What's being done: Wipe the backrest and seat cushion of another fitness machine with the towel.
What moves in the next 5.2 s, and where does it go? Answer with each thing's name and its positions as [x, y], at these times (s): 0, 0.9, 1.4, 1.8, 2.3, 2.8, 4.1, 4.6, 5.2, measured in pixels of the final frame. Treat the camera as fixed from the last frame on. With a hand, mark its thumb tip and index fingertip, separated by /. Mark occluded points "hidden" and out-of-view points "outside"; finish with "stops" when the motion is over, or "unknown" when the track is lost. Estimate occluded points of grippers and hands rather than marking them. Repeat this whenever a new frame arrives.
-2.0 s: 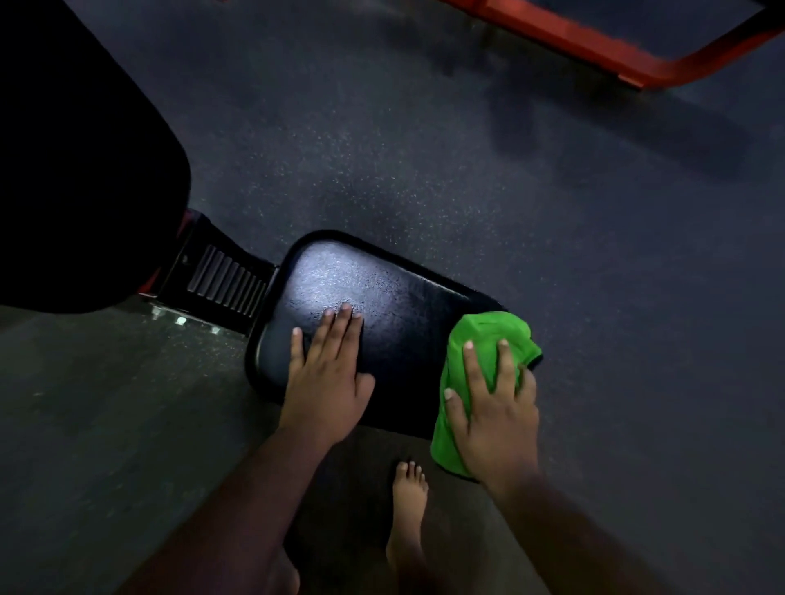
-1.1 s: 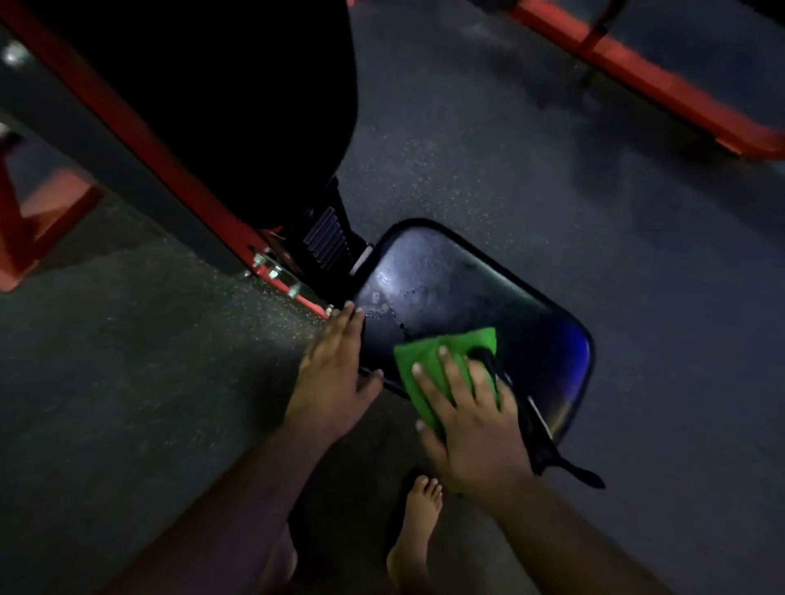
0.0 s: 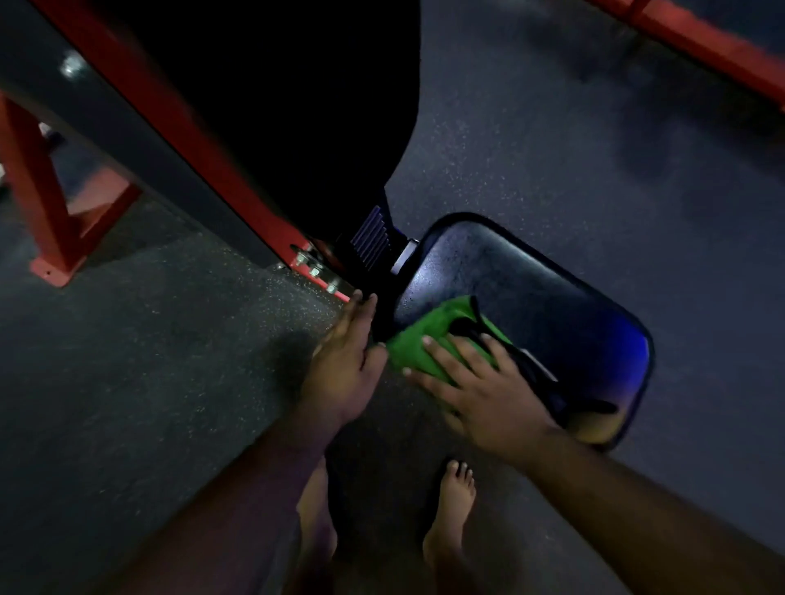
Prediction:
green towel: [454, 350] [467, 281] [464, 270] [501, 320] [512, 325] [555, 308] [559, 362] [545, 351] [604, 417]
left hand: [380, 343]/[370, 293] [404, 345]/[389, 294] [397, 341]/[375, 291] [397, 334]/[373, 280] [405, 338]/[381, 283] [416, 351]/[396, 292] [454, 367]/[447, 310] [452, 368]/[448, 314] [484, 382]/[484, 326]
right hand: [448, 412]/[419, 363] [422, 301]/[420, 246] [430, 270]/[423, 231] [472, 328]/[462, 283] [478, 327]/[481, 279] [527, 295]/[544, 256] [502, 362]/[529, 315] [507, 340]/[526, 298] [588, 403]/[623, 371]

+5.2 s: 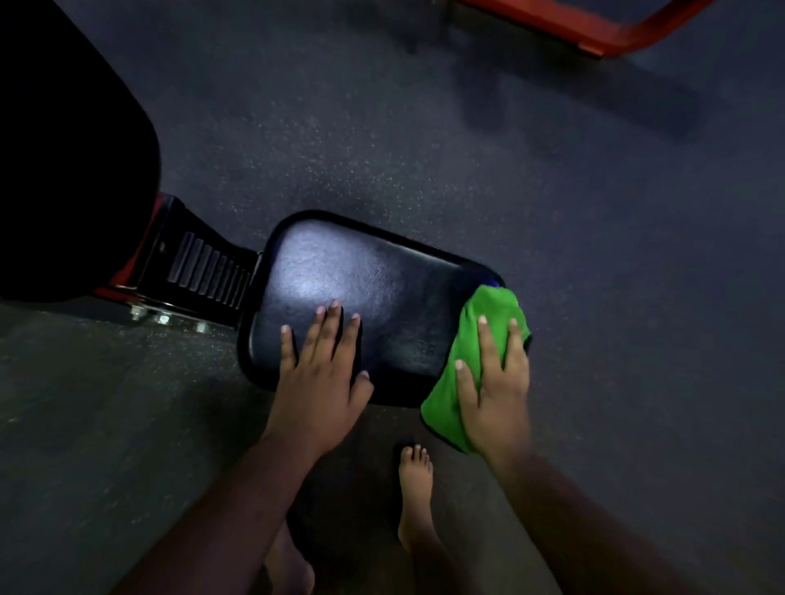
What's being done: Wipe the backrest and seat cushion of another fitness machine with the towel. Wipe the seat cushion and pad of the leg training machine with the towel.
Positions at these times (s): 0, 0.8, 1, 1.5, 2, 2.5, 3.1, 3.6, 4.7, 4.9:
green towel: [477, 366] [381, 272] [299, 285] [444, 356] outside hidden hidden hidden hidden hidden
left hand: [361, 374]/[350, 319] [322, 361]/[283, 306] [297, 374]/[230, 311] [355, 414]/[293, 328] [433, 566]/[437, 529] unknown
right hand: [460, 359]/[482, 318] [347, 264]/[354, 217] [263, 299]/[254, 251] [417, 383]/[402, 335] outside/[397, 520] unknown

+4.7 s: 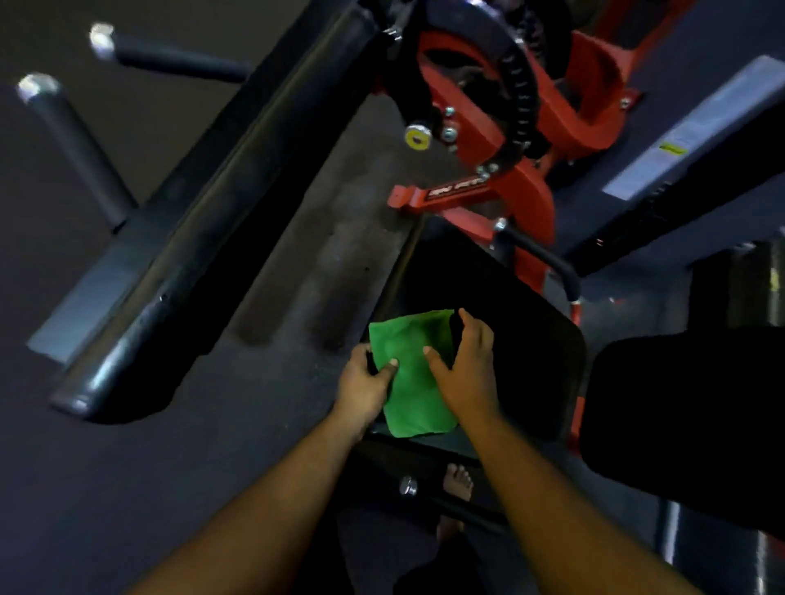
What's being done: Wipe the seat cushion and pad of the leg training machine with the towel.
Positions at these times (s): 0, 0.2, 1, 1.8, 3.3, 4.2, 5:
green towel: [416, 372] [404, 369] [382, 394] [409, 372] [440, 261] [470, 340] [498, 432]
left hand: [394, 362]/[385, 357] [360, 379]/[348, 377] [345, 382]/[320, 352] [371, 385]/[349, 351] [405, 328]/[386, 295] [412, 345]/[405, 306] [462, 385]/[468, 349]
right hand: [427, 351]/[462, 314] [391, 357]/[406, 313] [371, 422]/[360, 385] [382, 384]/[390, 342] [425, 271]/[427, 237] [452, 348]/[460, 313] [486, 429]/[501, 404]

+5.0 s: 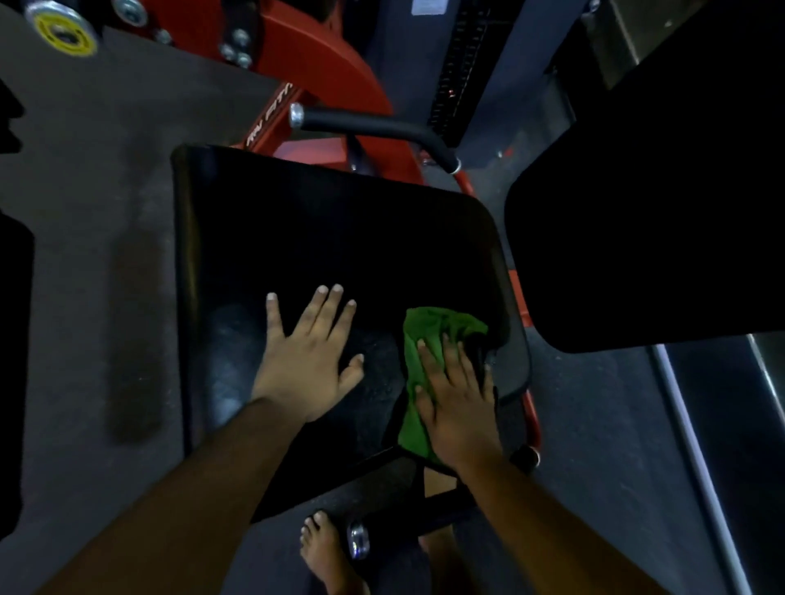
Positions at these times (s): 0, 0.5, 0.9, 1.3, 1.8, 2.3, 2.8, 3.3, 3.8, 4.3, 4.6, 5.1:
green towel: [442, 380] [477, 351] [452, 253] [444, 238] [420, 228] [448, 283] [483, 310] [475, 300] [456, 269] [461, 248] [403, 236] [452, 285]
left hand: [360, 354]/[346, 301] [356, 319]/[344, 270] [335, 294]/[312, 242] stops
right hand: [424, 386]/[428, 342] [465, 357]/[478, 322] [433, 263]/[450, 227] [421, 236]/[439, 206] [399, 221]/[431, 188] [424, 285]/[442, 244] [470, 306]/[498, 274] [455, 288]/[486, 264] [429, 253]/[463, 230] [440, 235]/[472, 213] [379, 242]/[380, 197] [430, 285]/[449, 251]

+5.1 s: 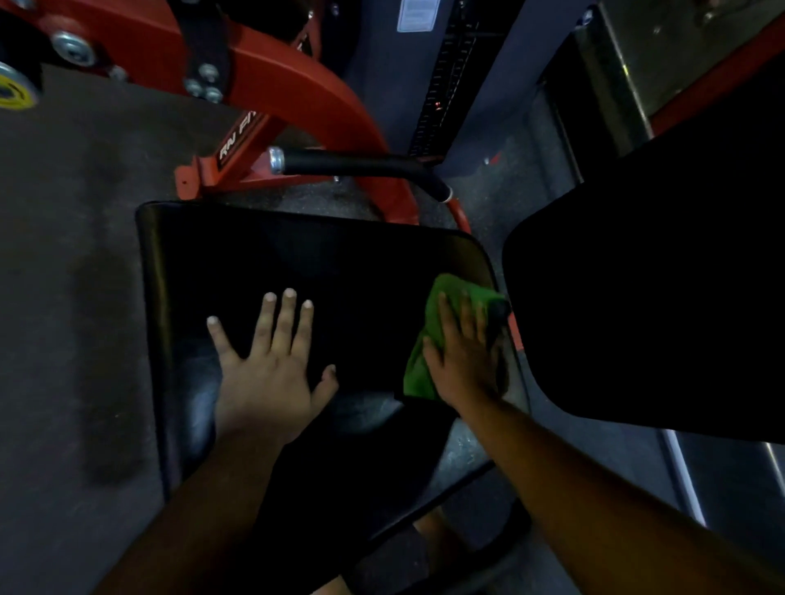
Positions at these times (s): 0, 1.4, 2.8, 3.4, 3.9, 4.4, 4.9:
green towel: [451, 337] [249, 416] [174, 237] [247, 237] [331, 242] [385, 264] [424, 420]
left hand: [331, 365]/[300, 305] [185, 562]/[114, 518] [165, 355]/[111, 318] [221, 284]/[188, 239] [249, 300]/[230, 247] [269, 310]/[259, 262] [299, 364]/[285, 316]
right hand: [429, 339]/[447, 298] [205, 449]/[213, 381] [157, 266]/[146, 228] [223, 243]/[220, 201] [317, 246]/[320, 217] [381, 283]/[378, 240] [411, 442]/[415, 390]

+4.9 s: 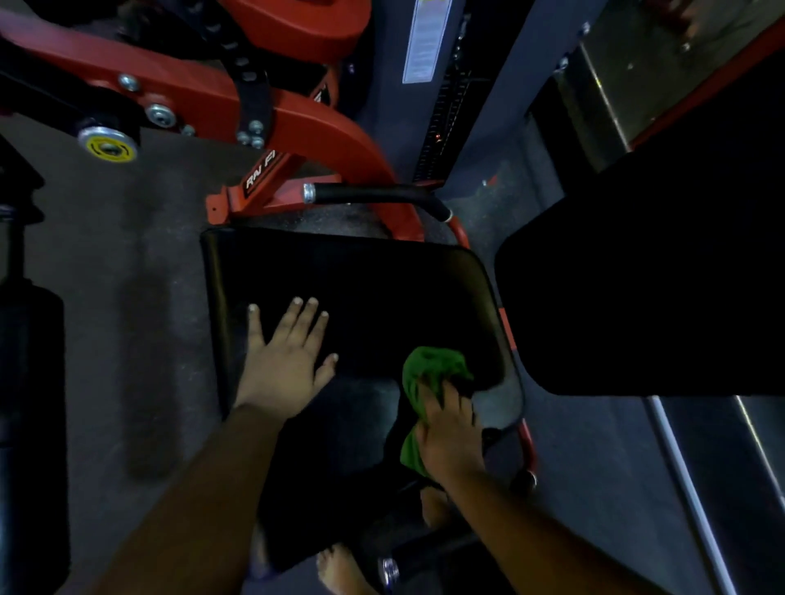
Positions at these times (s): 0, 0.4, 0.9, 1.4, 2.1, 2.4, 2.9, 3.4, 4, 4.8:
green towel: [432, 405] [450, 518] outside outside outside outside outside outside [713, 155] [530, 296]
left hand: [330, 354]/[316, 317] [495, 504]/[473, 479] outside/[782, 450] outside outside/[756, 157] outside/[748, 158] [773, 293]/[712, 204] [747, 322]/[690, 230] [707, 353]/[626, 273] [564, 403]/[506, 349]
right hand: [421, 423]/[424, 380] [440, 541]/[457, 432] outside outside outside outside outside outside [657, 194]/[664, 102] [518, 323]/[501, 284]

